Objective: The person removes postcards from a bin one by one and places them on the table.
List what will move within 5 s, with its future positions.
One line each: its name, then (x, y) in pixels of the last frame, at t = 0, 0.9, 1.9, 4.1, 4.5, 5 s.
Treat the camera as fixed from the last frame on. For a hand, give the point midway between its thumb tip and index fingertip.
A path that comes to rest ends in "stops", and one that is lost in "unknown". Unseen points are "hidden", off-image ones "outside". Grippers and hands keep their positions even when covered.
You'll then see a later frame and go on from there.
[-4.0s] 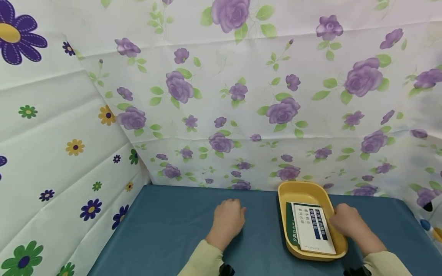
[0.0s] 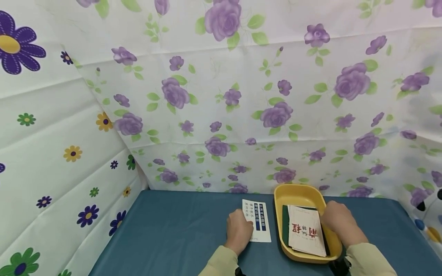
cream postcard with large red characters: (307, 230) (307, 230) (307, 230) (309, 228) (300, 218) (270, 196)
left hand: (245, 216) (245, 218) (283, 195) (293, 217) (289, 209) (261, 189)

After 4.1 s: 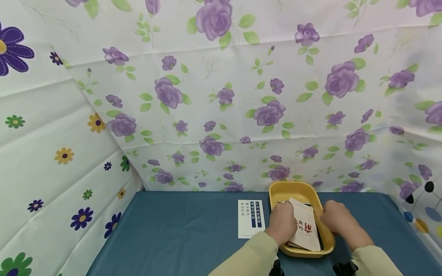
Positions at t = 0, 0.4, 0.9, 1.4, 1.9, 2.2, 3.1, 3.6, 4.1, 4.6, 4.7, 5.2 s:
cream postcard with large red characters: (303, 224) (295, 214) (266, 193) (243, 191) (235, 206) (238, 213) (237, 218) stops
left hand: (287, 213) (284, 206) (256, 187) (233, 186) (226, 202) (228, 208) (227, 218) (225, 217) (226, 217) (235, 197) (240, 194) (276, 197)

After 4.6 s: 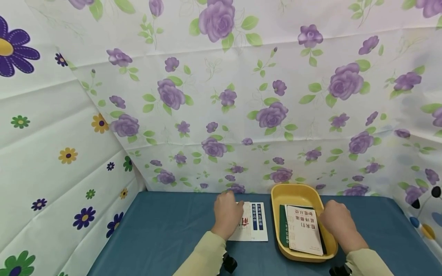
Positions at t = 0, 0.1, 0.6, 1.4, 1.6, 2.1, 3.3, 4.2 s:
cream postcard with three lines of red text: (304, 229) (304, 229) (304, 229) (305, 229) (305, 229) (305, 228) (284, 203) (234, 189)
left hand: (237, 198) (242, 196) (278, 200) (296, 227) (297, 229) (293, 225) (272, 198) (224, 187)

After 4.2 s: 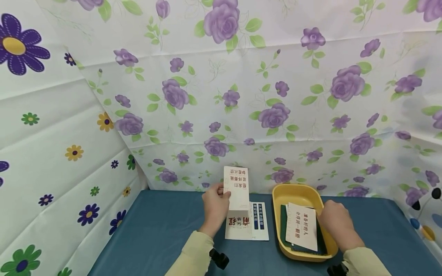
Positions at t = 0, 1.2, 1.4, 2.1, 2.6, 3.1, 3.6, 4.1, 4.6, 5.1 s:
cream postcard with three lines of red text: (236, 189) (234, 212) (234, 213) (235, 217) stops
left hand: (226, 186) (222, 208) (223, 210) (224, 215) (223, 216) (221, 217) (240, 192) (274, 191) (293, 208) (293, 214)

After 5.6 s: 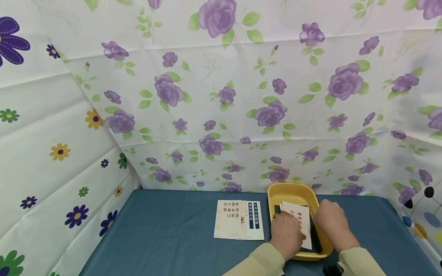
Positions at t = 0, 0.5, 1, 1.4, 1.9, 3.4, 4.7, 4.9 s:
cream postcard with two lines of red text: (298, 225) (299, 224) (297, 223) (295, 223) (286, 206) (220, 197) (221, 216) (221, 217)
left hand: (292, 223) (288, 219) (286, 215) (285, 213) (273, 196) (210, 192) (211, 209) (211, 212)

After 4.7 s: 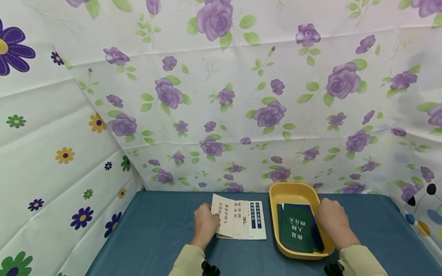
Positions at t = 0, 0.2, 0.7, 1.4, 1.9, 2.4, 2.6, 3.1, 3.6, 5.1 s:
left hand: (213, 209) (213, 213) (211, 217) (238, 189) (278, 190) (292, 208) (293, 213) (293, 219) (292, 219) (288, 213)

